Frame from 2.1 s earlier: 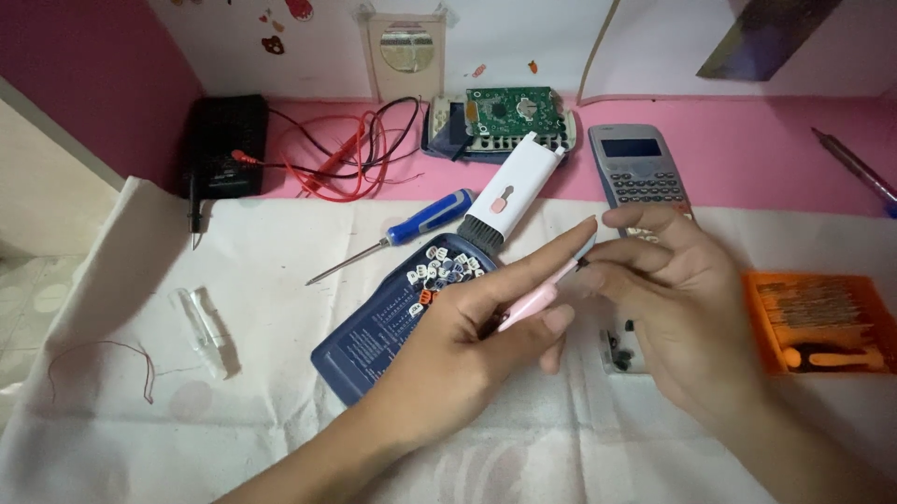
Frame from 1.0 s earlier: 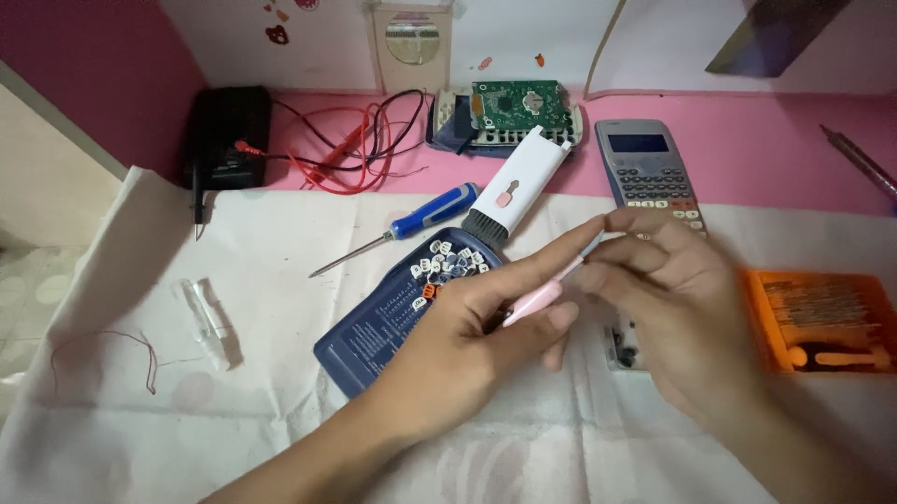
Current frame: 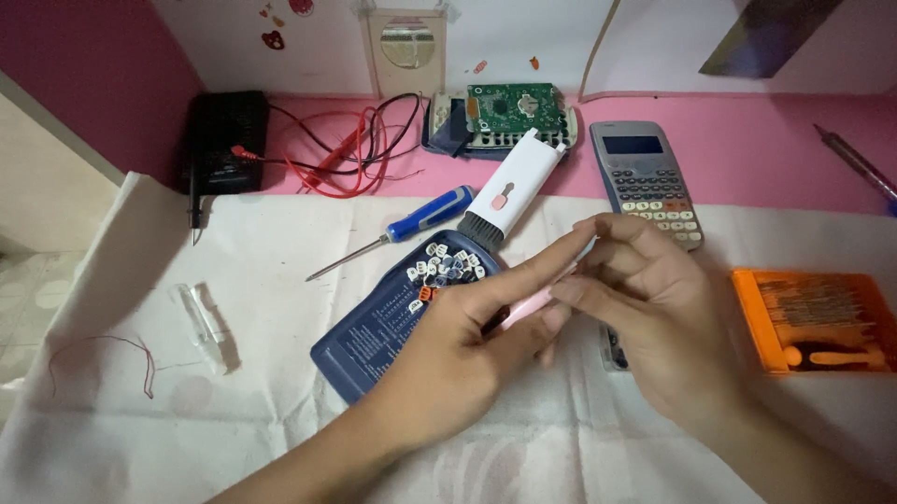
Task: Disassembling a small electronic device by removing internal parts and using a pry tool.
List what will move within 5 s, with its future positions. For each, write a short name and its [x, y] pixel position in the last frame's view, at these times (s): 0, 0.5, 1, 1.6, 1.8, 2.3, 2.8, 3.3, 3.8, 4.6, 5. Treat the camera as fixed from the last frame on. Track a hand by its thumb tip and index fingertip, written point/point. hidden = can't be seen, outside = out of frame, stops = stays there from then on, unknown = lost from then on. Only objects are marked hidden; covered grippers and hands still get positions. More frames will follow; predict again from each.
right hand: [564, 288]/[577, 228] [576, 281]/[591, 227] [568, 286]/[581, 226] [570, 281]/[576, 230] [574, 278]/[580, 225] [577, 274]/[591, 219] [575, 280]/[587, 224] [581, 273]/[597, 216] [575, 275]/[576, 226] [577, 274]/[587, 220] [574, 276]/[573, 232]

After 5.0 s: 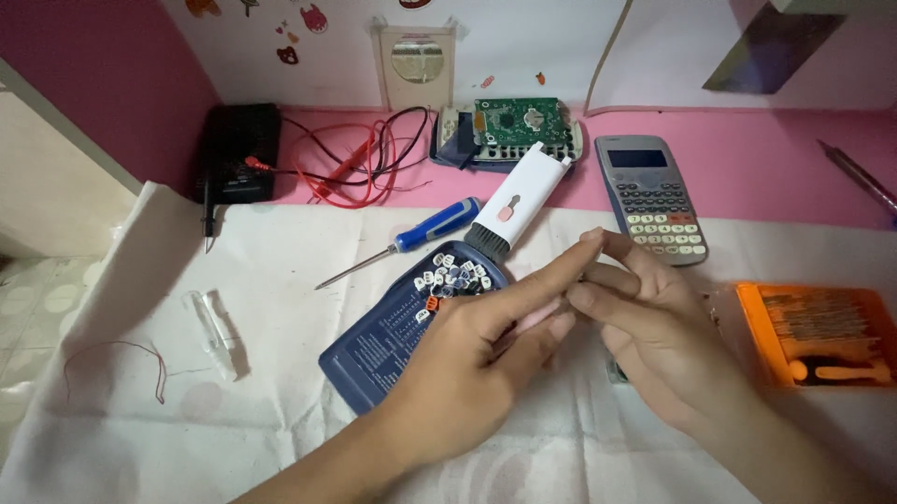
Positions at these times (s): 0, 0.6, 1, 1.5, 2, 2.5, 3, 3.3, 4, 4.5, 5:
right hand: [575, 290]/[574, 246] [580, 288]/[580, 233] [581, 290]/[590, 238] [575, 293]/[577, 244] [573, 294]/[575, 244] [578, 298]/[580, 238] [579, 297]/[584, 235] [576, 300]/[574, 242] [573, 299]/[571, 240] [563, 307]/[555, 256] [580, 296]/[574, 234]

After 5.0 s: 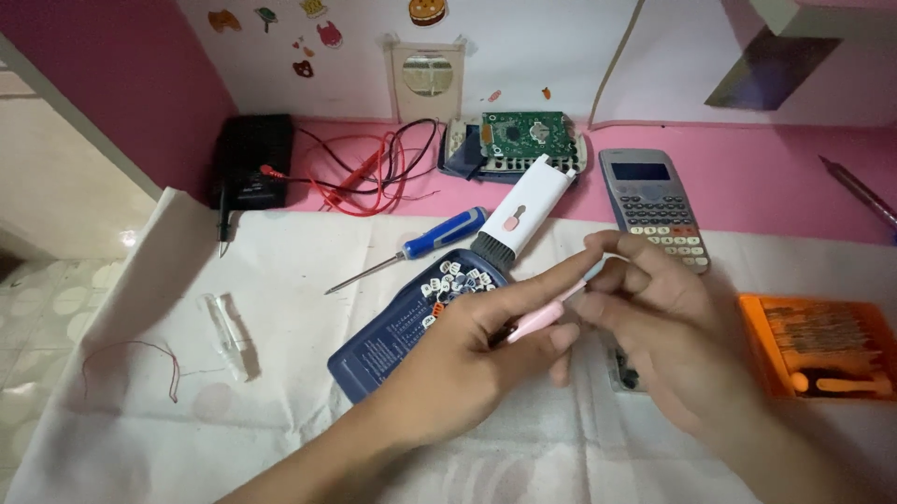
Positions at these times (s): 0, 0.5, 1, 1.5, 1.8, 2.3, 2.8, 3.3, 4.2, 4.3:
pink cleaning pen with grey tip: [549, 309] [550, 310] [526, 294] [459, 252] [462, 256] [462, 257] [463, 257] [467, 262] [553, 297] [555, 298]
small black calculator key: [586, 290] [581, 294] [563, 302] hidden hidden hidden hidden hidden hidden hidden
small black calculator key: hidden hidden hidden [638, 344] [638, 344] [638, 344] [636, 345] [632, 336] [597, 276] [593, 279]
left hand: [576, 329]/[609, 248] [569, 332]/[600, 250] [573, 318]/[573, 332] [475, 270]/[445, 303] [466, 267]/[423, 303] [465, 265]/[446, 296] [449, 266]/[424, 300] [454, 274]/[434, 299] [570, 315]/[587, 235] [573, 318]/[591, 237]
right hand: [586, 301]/[580, 241] [572, 306]/[570, 247] [576, 306]/[566, 270] [597, 266]/[585, 261] [629, 280]/[622, 264] [646, 323]/[638, 319] [643, 346]/[645, 357] [634, 342]/[633, 337] [605, 288]/[602, 268] [602, 297]/[600, 273]

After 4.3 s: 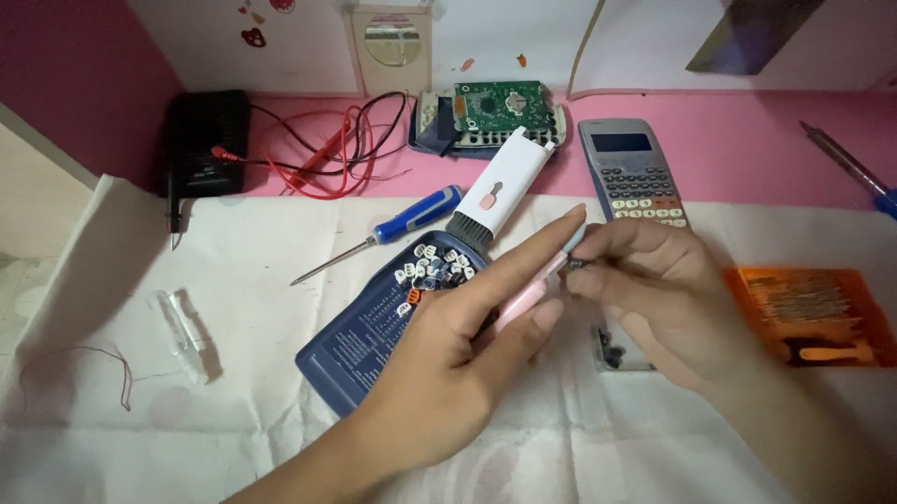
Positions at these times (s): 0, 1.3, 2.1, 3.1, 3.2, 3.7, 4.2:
pink cleaning pen with grey tip: [533, 288] [536, 296] [536, 300] [537, 299] [536, 300] [542, 304] [552, 312]
small black calculator key: [575, 263] [578, 265] [574, 270] hidden hidden [567, 291] hidden
left hand: [553, 310]/[571, 220] [553, 312]/[586, 225] [551, 318]/[586, 231] [548, 318]/[582, 232] [546, 317]/[581, 233] [557, 320]/[591, 238] [570, 330]/[609, 241]
right hand: [584, 282]/[582, 256] [574, 278]/[589, 214] [569, 282]/[580, 219] [559, 280]/[559, 289] [560, 275]/[558, 279] [559, 300]/[572, 291] [567, 299]/[590, 306]

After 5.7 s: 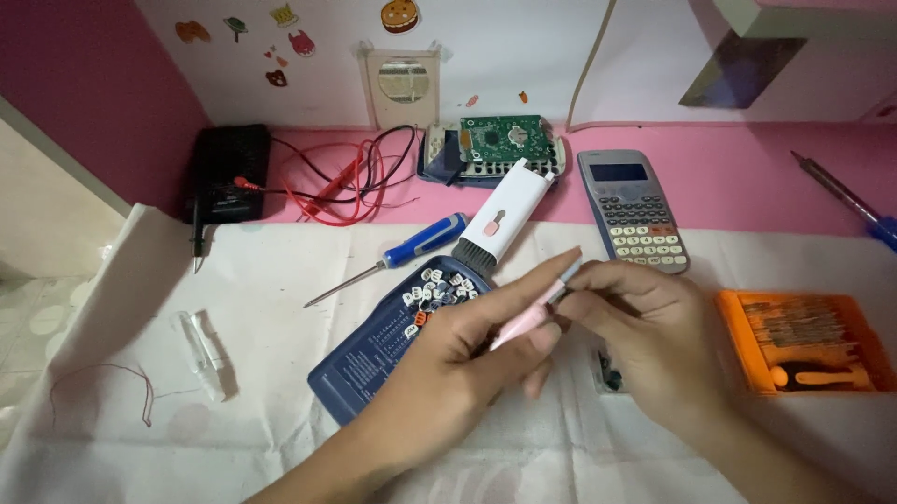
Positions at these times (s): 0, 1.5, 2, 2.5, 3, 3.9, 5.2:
pink cleaning pen with grey tip: [533, 312] [548, 323] [543, 325] [543, 321] [546, 324] [541, 317] [536, 316]
right hand: [562, 299]/[562, 291] [571, 316]/[577, 267] [568, 310]/[574, 261] [560, 320]/[573, 265] [565, 322]/[575, 269] [572, 313]/[583, 266] [570, 310]/[583, 291]

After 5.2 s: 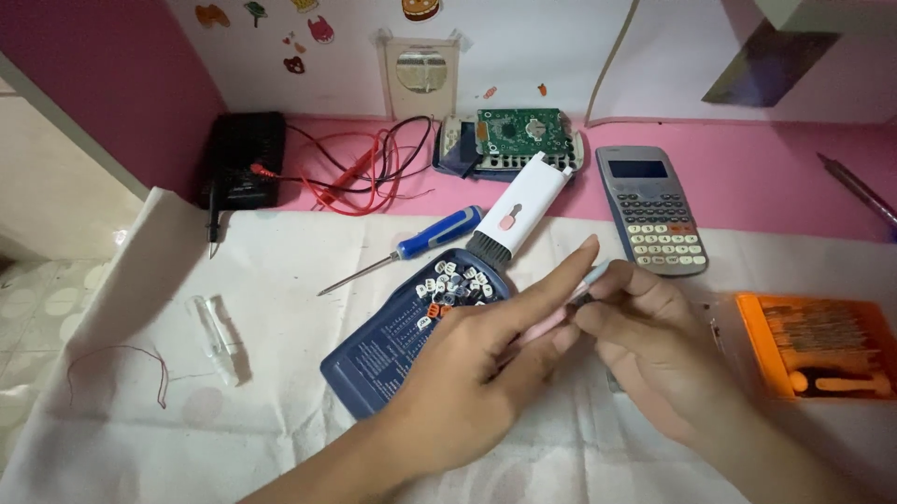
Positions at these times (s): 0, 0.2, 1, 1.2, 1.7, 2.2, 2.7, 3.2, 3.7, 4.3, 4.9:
pink cleaning pen with grey tip: [552, 318] [552, 320] [533, 309] [521, 299] [455, 244] [461, 249] [464, 252] [478, 260] [483, 259] [528, 276] [543, 294]
small black calculator key: hidden hidden hidden hidden [658, 366] [658, 366] [658, 366] [656, 363] [666, 330] [584, 278] [576, 276]
left hand: [563, 337]/[590, 249] [568, 341]/[589, 253] [577, 339]/[580, 314] [570, 322]/[570, 306] [492, 259]/[471, 271] [477, 259]/[471, 255] [477, 261]/[472, 261] [494, 268]/[495, 258] [499, 269]/[499, 258] [556, 290]/[569, 216] [569, 311]/[584, 232]
right hand: [584, 311]/[598, 293] [586, 308]/[597, 290] [581, 310]/[561, 307] [586, 303]/[556, 300] [618, 244]/[600, 244] [625, 257]/[622, 246] [634, 306]/[643, 310] [666, 367]/[649, 367] [673, 334]/[666, 337] [599, 285]/[577, 276] [584, 293]/[577, 270]

